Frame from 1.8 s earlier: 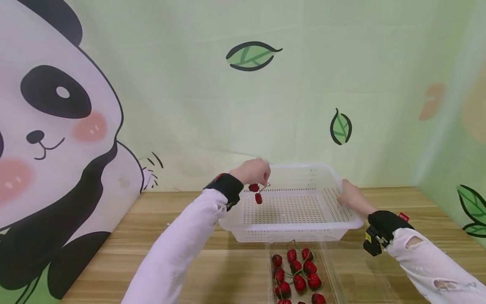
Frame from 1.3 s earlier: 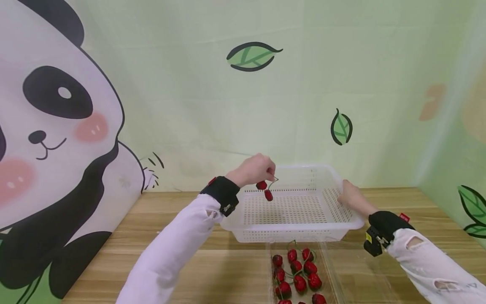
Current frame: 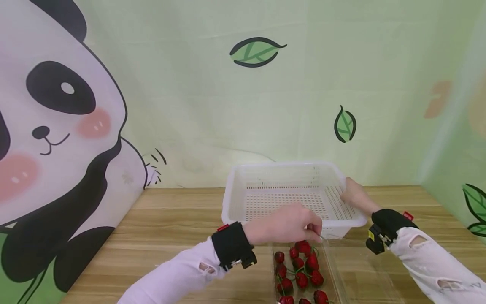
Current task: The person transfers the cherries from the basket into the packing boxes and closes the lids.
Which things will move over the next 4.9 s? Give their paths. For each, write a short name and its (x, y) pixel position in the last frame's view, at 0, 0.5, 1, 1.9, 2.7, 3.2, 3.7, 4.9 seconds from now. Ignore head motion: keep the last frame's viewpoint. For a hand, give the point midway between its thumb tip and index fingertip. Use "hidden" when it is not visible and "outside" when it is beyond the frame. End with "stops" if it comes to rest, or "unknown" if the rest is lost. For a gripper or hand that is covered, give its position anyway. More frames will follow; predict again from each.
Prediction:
white perforated plastic basket: (293, 201) (293, 201) (293, 201) (292, 203) (257, 205) (253, 204) (221, 209) (182, 213)
left hand: (310, 234) (311, 262) (309, 265) (228, 188) (223, 208) (232, 227) (208, 235) (197, 223)
right hand: (332, 187) (332, 188) (332, 188) (333, 188) (308, 191) (318, 199) (312, 202) (311, 230)

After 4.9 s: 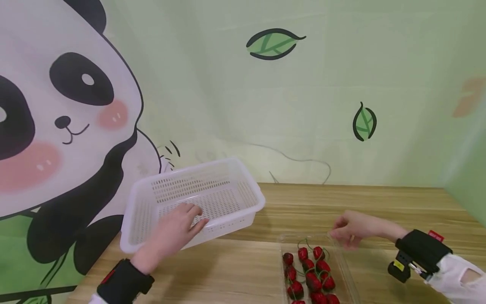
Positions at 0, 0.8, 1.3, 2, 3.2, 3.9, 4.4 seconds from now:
clear clamshell box of cherries: (313, 274) (319, 272) (317, 270) (318, 262) (311, 249) (312, 247) (313, 243)
left hand: (208, 216) (274, 230) (272, 234) (272, 243) (274, 246) (276, 243) (278, 240)
right hand: (323, 231) (334, 236) (338, 247) (349, 242) (325, 202) (330, 191) (336, 193)

